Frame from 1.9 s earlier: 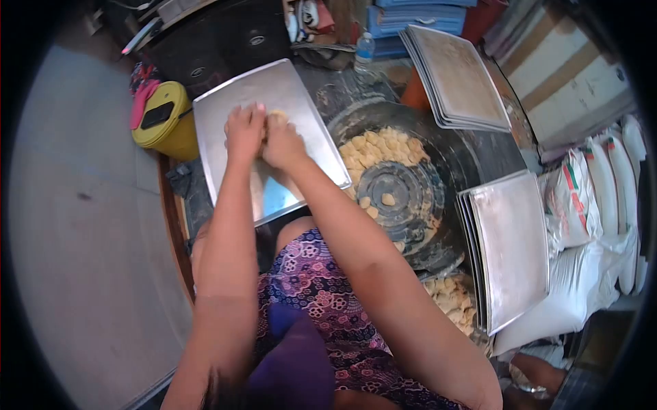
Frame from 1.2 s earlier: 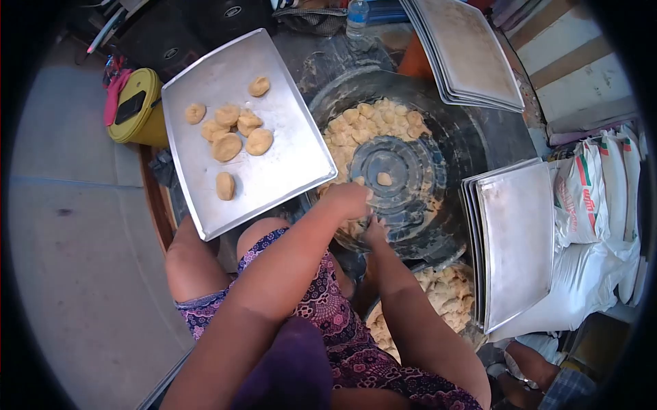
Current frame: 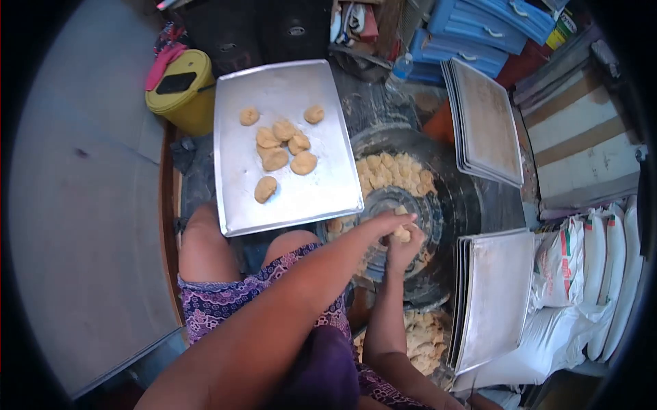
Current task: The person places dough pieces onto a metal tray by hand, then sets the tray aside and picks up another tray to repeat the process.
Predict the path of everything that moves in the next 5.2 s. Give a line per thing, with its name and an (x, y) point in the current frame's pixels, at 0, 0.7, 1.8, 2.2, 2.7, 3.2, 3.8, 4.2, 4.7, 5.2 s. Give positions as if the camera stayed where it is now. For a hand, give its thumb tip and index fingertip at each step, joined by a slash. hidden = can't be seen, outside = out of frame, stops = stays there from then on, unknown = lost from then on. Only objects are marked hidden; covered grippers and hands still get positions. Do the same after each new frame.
dough piece: hidden hidden hidden hidden (235, 129) (236, 87) stops
dough piece: hidden hidden hidden hidden (246, 117) (256, 83) stops
dough piece: hidden hidden hidden hidden hidden hidden hidden (274, 92) (295, 73) (294, 73)
left hand: (416, 215)/(409, 220) (286, 132)/(274, 119) (434, 201)/(411, 191) (257, 157)/(257, 142) (232, 130)/(231, 126) (236, 89)/(232, 84) (243, 85)/(241, 77) (258, 92)/(257, 83) (267, 89)/(268, 77) (270, 98)/(281, 80)
right hand: (393, 230)/(403, 226) (348, 175)/(352, 158) (419, 219)/(429, 209) (346, 167)/(357, 142) (248, 115)/(239, 102) (255, 91)/(256, 74) (268, 70)/(271, 67) (273, 98)/(279, 87) (298, 81)/(298, 69) (310, 125)/(310, 107)

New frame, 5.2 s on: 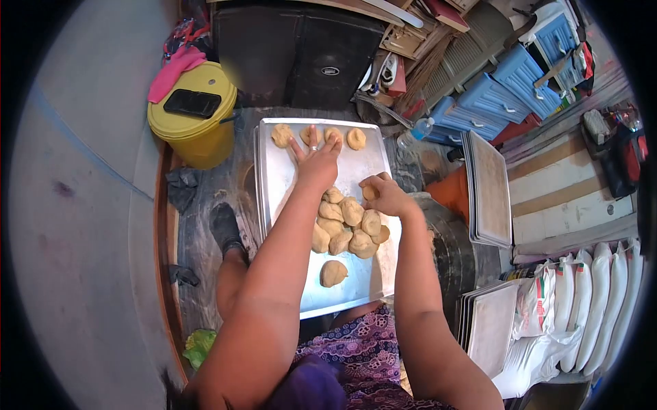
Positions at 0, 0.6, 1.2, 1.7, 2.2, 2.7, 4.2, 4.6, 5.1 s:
dough piece: hidden hidden hidden hidden (276, 157) (288, 165) stops
dough piece: hidden hidden hidden hidden (359, 157) (359, 164) (364, 163) (366, 164) (369, 166)
left hand: (325, 161)/(337, 141) (312, 137)/(316, 130) (305, 142)/(309, 135) (302, 167)/(303, 157) (279, 165)/(272, 155) (290, 167)/(282, 158) (320, 171)/(319, 167) (289, 149)/(282, 136) (294, 147)/(291, 133)
right hand: (366, 201)/(365, 179) (355, 143)/(351, 130) (347, 154)/(347, 133) (323, 168)/(324, 153) (346, 167)/(350, 156) (322, 178)/(320, 159) (362, 165)/(361, 154) (342, 177)/(345, 157) (350, 228)/(345, 206)

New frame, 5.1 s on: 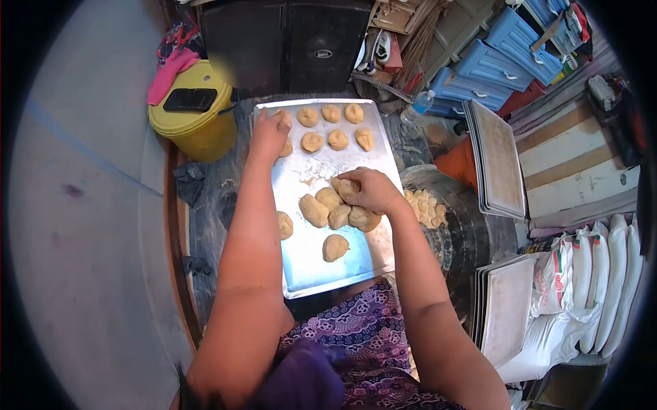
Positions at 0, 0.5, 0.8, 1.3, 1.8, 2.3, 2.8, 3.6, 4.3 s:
dough piece: (284, 225) (288, 228) (279, 172) (275, 171) (275, 171) (275, 171) (288, 176) (292, 176) (295, 176)
dough piece: (348, 189) (312, 172) stops
left hand: (287, 127)/(284, 114) (284, 232)/(285, 214) (278, 179)/(273, 161) (311, 180)/(316, 165) (321, 179)/(326, 164) (331, 178)/(338, 162) (283, 181)/(282, 165) (290, 160)/(284, 141) (291, 170)/(277, 143)
right hand: (348, 200)/(343, 179) (317, 174)/(319, 160) (335, 213)/(332, 193) (348, 162)/(356, 152) (372, 162)/(385, 145) (358, 173)/(360, 160) (366, 209)/(369, 195) (312, 148)/(307, 138) (362, 138)/(368, 124)

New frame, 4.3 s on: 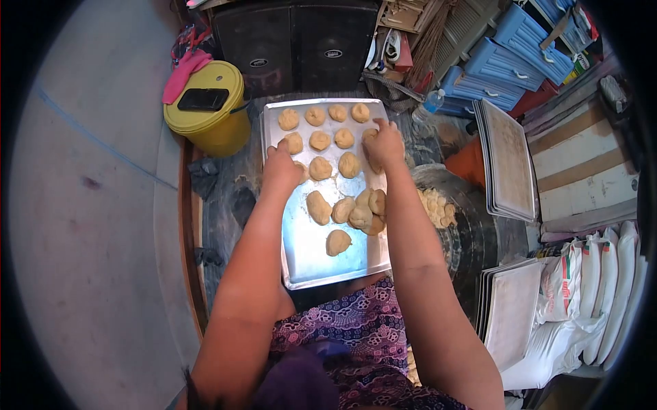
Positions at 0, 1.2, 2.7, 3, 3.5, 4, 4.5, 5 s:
oblong dough piece: (318, 207) (318, 207) (318, 207) (318, 207) (317, 216) (315, 224) (307, 213) (305, 212)
dough piece: hidden hidden hidden hidden (362, 210) (334, 207) stops
dough piece: hidden hidden hidden hidden hidden (332, 234) (330, 231) (355, 203)
left hand: (297, 167)/(284, 141) (300, 161)/(284, 144) (306, 168)/(305, 156) (313, 179)/(314, 168) (342, 220)/(341, 208) (312, 225)/(310, 214) (302, 210)/(303, 197) (329, 214)/(335, 206)
right hand: (367, 137)/(373, 123) (313, 119)/(314, 104) (351, 158)/(351, 142) (355, 177)/(354, 160) (363, 214)/(369, 209) (345, 206)/(344, 202) (329, 235)/(334, 215) (354, 219)/(363, 195)

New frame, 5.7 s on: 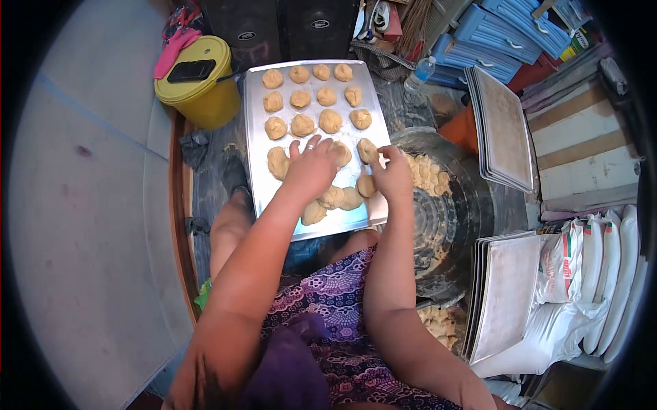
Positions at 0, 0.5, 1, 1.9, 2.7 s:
dough piece: (331, 197) (324, 198) (282, 199) (296, 199) hidden
dough piece: (313, 212) (313, 212) (313, 212) (318, 190) (322, 193)
dough piece: (366, 186) (379, 187) (377, 190) (375, 195) hidden
left hand: (332, 169)/(336, 153) (321, 215)/(320, 193) (288, 205)/(272, 195) (302, 204)/(291, 191) (322, 204)/(322, 193)
right hand: (371, 162)/(379, 151) (373, 192)/(379, 177) (349, 191)/(348, 182) (317, 201)/(321, 187) (343, 198)/(349, 180)

